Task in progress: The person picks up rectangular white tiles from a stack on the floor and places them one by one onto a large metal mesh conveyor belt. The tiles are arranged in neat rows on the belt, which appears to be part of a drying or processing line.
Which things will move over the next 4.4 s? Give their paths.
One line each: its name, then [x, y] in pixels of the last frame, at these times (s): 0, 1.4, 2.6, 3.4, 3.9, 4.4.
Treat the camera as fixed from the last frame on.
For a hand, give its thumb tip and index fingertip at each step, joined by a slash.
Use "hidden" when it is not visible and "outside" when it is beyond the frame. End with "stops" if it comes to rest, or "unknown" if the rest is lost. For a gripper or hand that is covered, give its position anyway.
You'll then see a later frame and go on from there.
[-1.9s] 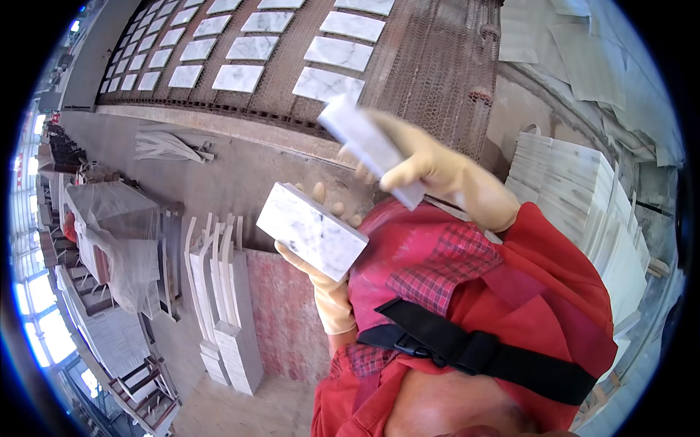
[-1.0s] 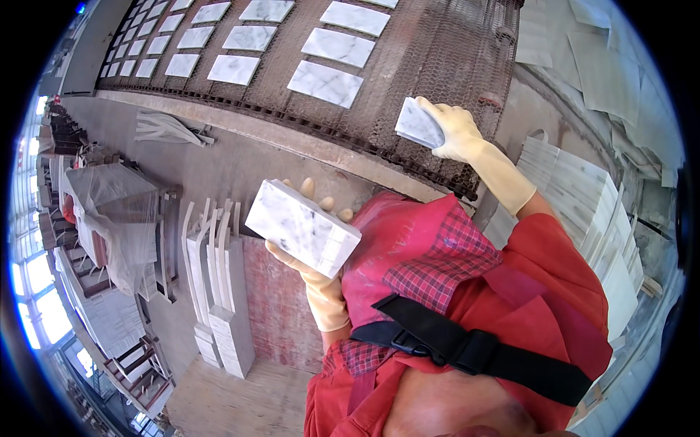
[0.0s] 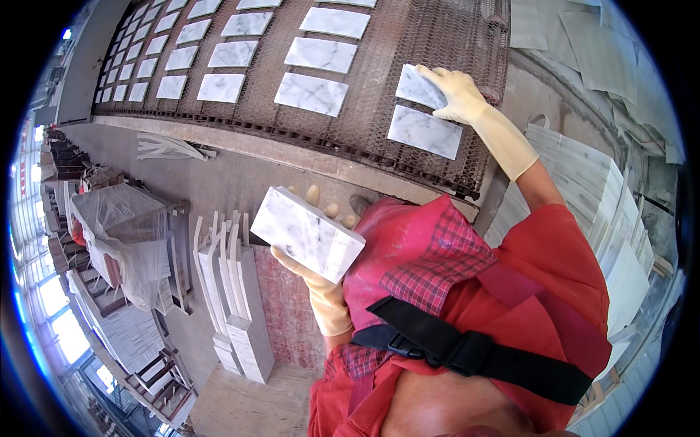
white marble tile: hidden hidden [299, 190] [431, 13] [435, 15] [441, 22]
stack of white marble tiles: [307, 234] [312, 221] [283, 243] [324, 199] [333, 187] [340, 174]
left hand: [264, 252]/[283, 194] [275, 239]/[292, 192] [255, 250]/[271, 208] [297, 199]/[325, 171] [308, 181]/[325, 162] [312, 165]/[337, 151]
right hand: [438, 112]/[419, 67] [377, 156]/[352, 104] [319, 211]/[301, 162] [450, 40]/[433, 1] [450, 41]/[433, 4] [453, 20]/outside

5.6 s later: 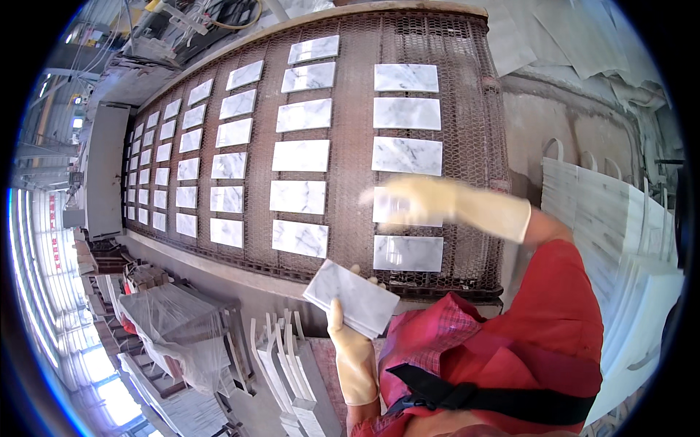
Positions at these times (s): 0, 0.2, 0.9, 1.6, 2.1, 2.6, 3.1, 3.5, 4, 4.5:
stack of white marble tiles: [351, 298] [355, 279] [365, 304] [366, 302] [357, 290] [365, 298] [506, 220] [503, 239] [495, 246] hidden
left hand: [334, 299]/[343, 270] [353, 277]/[342, 258] [351, 300]/[368, 279] [352, 299]/[370, 280] [367, 291]/[352, 275] [374, 304]/[356, 283] [361, 325]/[359, 303] [367, 317]/[365, 298] [370, 319]/[369, 299] [374, 316]/[373, 297]
right hand: [388, 220]/[366, 189] [376, 293]/[361, 256] [415, 52]/[399, 40] [423, 46]/[414, 34] [380, 316]/[359, 262] [378, 336]/[357, 275] [499, 245]/[508, 188] [514, 259]/[503, 215] [510, 261]/[491, 224] [513, 221]/[494, 180]

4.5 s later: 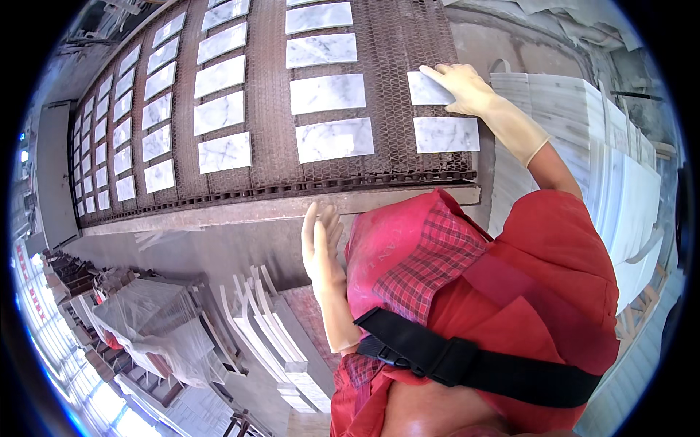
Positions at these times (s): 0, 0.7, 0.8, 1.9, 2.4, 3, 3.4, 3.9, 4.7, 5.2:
white marble tile: [435, 87] [404, 103] stops
stack of white marble tiles: hidden hidden hidden [289, 375] [290, 374] [290, 370] [292, 366] [254, 320] [228, 384] [258, 340]
left hand: [314, 222]/[313, 206] [332, 227]/[347, 219] [333, 231]/[349, 222] [287, 348]/[292, 352] [290, 368]/[284, 371] [295, 363]/[294, 371] [298, 358]/[302, 362] [260, 315]/[256, 300] [233, 390]/[188, 324] [244, 342]/[213, 294]
right hand: [454, 106]/[423, 67] [391, 112]/[366, 95] [384, 122]/[358, 107] [268, 280]/[256, 280] [248, 293]/[244, 282] [245, 301]/[243, 293] [250, 292]/[249, 285] [258, 309]/[252, 289] [249, 371]/[217, 311] [290, 305]/[228, 272]

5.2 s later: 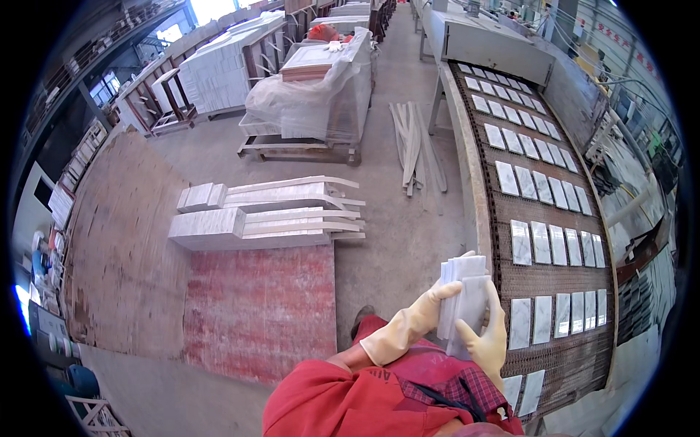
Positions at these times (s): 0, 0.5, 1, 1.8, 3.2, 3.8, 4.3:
stack of white marble tiles: [464, 303] [454, 304] [477, 295] [484, 316] [485, 322] [488, 326] [517, 329]
left hand: [459, 285]/[475, 258] [465, 292]/[452, 269] [464, 274]/[467, 276] [485, 293]/[478, 295] [485, 299]/[478, 304] [488, 306]/[479, 309] [510, 325]/[506, 307]
right hand: [457, 326]/[493, 284] [448, 315]/[467, 285] [475, 306]/[489, 282] [539, 375]/[562, 354] [539, 375]/[556, 362] [540, 359]/[559, 347] [491, 346]/[511, 325]

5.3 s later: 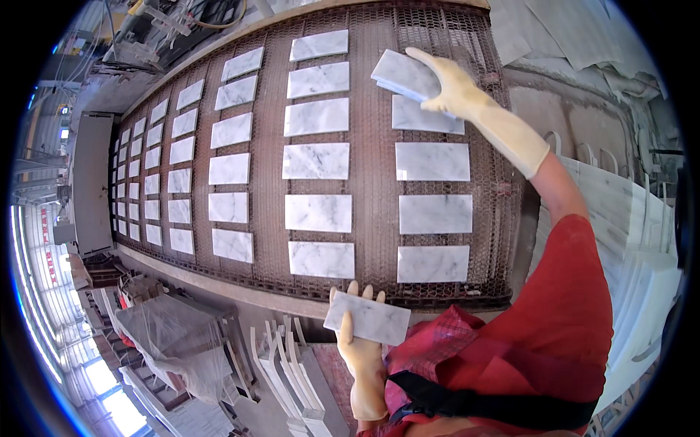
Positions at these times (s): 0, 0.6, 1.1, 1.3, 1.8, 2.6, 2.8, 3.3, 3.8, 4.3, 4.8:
stack of white marble tiles: [366, 318] [368, 317] [376, 317] [377, 315] [386, 313] [387, 323] [386, 325] [384, 333] [388, 336] [389, 338] [380, 338]
white marble tile: [407, 82] [424, 76] [424, 76] [424, 76] [424, 76] [420, 72] [422, 71] [422, 71] [421, 70] [403, 67] [403, 67]
white marble tile: [407, 71] [412, 56] [422, 40] [426, 40] [424, 37] [413, 36] stops
left hand: [343, 315]/[335, 289] [345, 312]/[334, 291] [351, 312]/[341, 290] [354, 311]/[343, 288] [364, 308]/[352, 283] [366, 320]/[354, 295] [362, 325]/[352, 297] [361, 335]/[350, 307] [368, 339]/[355, 313] [366, 342]/[353, 312] [374, 333]/[342, 313]
right hand: [427, 108]/[408, 53] [434, 73]/[407, 36] [446, 53]/[432, 28] [451, 55]/[445, 37] [444, 49]/[439, 35] [439, 84]/[425, 59] [430, 115]/[412, 89] [432, 124]/[412, 98] [456, 84]/[442, 63] [450, 94]/[440, 70] [403, 363]/[368, 312]

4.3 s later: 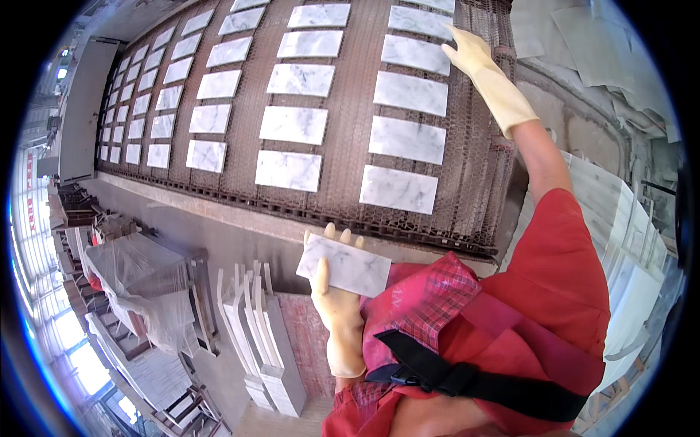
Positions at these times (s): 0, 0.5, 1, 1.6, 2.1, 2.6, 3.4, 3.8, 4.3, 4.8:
stack of white marble tiles: [343, 265] [333, 258] [453, 197] [486, 201] [485, 198] [489, 198] hidden hidden hidden hidden
left hand: [318, 261]/[311, 232] [327, 247]/[297, 225] [355, 250]/[350, 218] [350, 252]/[352, 225] [349, 262]/[353, 234] [339, 273]/[343, 245] [277, 307]/[289, 298] [272, 330]/[276, 328] [271, 362]/[268, 371] [264, 370]/[258, 371]
right hand: [444, 47]/[439, 26] [356, 296]/[325, 228] [461, 224]/[450, 171] [497, 221]/[487, 179] [498, 221]/[486, 178] [507, 170]/[500, 141] [293, 262]/[266, 261] [261, 290]/[246, 288] [248, 298]/[243, 296] [249, 288]/[250, 279]

